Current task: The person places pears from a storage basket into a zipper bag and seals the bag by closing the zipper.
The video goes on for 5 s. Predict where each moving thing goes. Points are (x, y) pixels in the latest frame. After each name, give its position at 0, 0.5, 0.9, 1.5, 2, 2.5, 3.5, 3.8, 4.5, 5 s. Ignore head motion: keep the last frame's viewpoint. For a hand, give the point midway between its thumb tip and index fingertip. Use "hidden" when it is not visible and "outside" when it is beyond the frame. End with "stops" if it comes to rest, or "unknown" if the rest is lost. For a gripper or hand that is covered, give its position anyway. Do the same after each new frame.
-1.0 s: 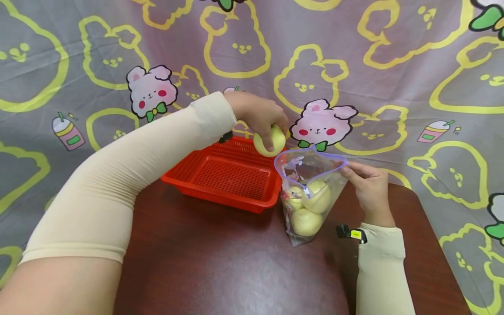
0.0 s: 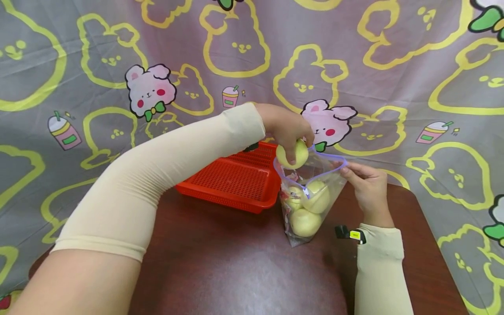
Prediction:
yellow pear: (292, 153) (299, 159) (300, 163) (302, 168) (302, 173) (303, 179) (306, 181) (306, 180) (303, 176) (303, 176)
left hand: (300, 156) (307, 162) (309, 166) (310, 174) (312, 178) (315, 184) (312, 180) (319, 177) (298, 158) (284, 143)

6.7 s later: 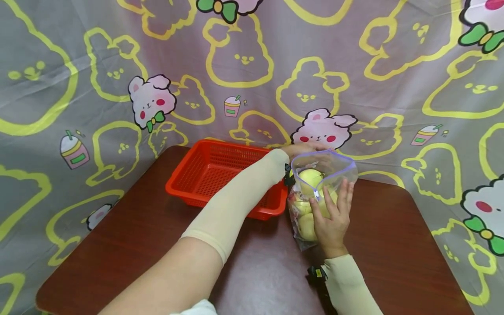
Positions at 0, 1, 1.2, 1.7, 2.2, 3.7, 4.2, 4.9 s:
yellow pear: (310, 182) (310, 182) (311, 182) (316, 185) (321, 187) hidden hidden hidden
clear zipper bag with purple seal: (318, 196) (317, 196) (318, 196) (323, 197) (332, 199) (345, 207) (339, 208) (339, 208)
left hand: (333, 154) (326, 148) (326, 147) (325, 143) (319, 144) (302, 163) (297, 167) (301, 168)
right hand: (317, 193) (320, 196) (323, 198) (338, 198) (364, 195) (419, 198) (410, 190) (410, 196)

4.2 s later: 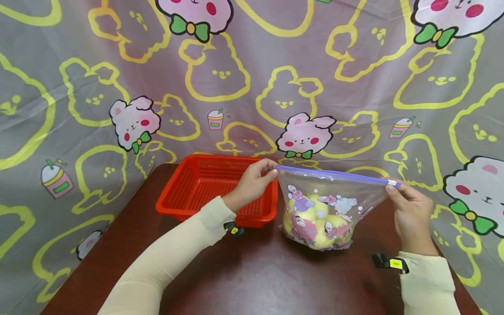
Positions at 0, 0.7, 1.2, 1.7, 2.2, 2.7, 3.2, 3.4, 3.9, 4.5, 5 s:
left hand: (280, 172) (284, 172) (286, 176) (294, 170) (321, 163) (353, 170) (372, 189) (379, 192) (392, 195) (390, 192) (389, 190)

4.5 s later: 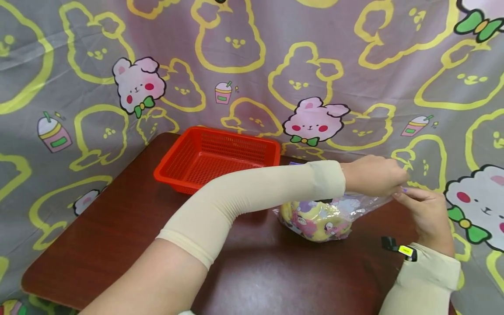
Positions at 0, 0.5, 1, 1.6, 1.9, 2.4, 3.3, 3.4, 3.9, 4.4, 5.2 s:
left hand: (398, 191) (397, 189) (388, 187) (383, 184) (382, 183) (381, 183) (382, 186) (382, 187) (381, 189) (382, 189) (374, 186)

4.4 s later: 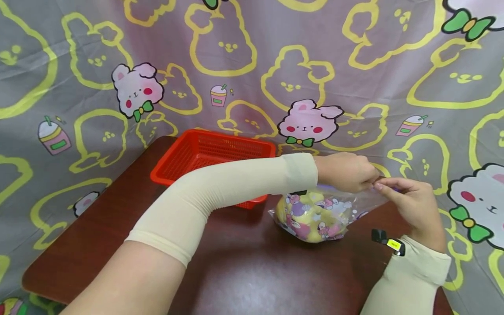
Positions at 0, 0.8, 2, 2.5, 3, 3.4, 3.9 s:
left hand: (371, 187) (363, 185) (350, 180) (347, 177) (349, 175) (354, 174) (356, 175)
right hand: (380, 185) (379, 185) (380, 183) (379, 178) (377, 172) (371, 172) (366, 175)

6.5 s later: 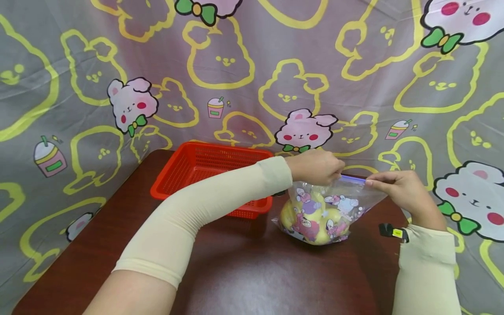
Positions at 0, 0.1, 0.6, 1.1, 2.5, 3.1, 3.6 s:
right hand: (367, 183) (367, 183) (365, 181) (356, 178) (347, 179) stops

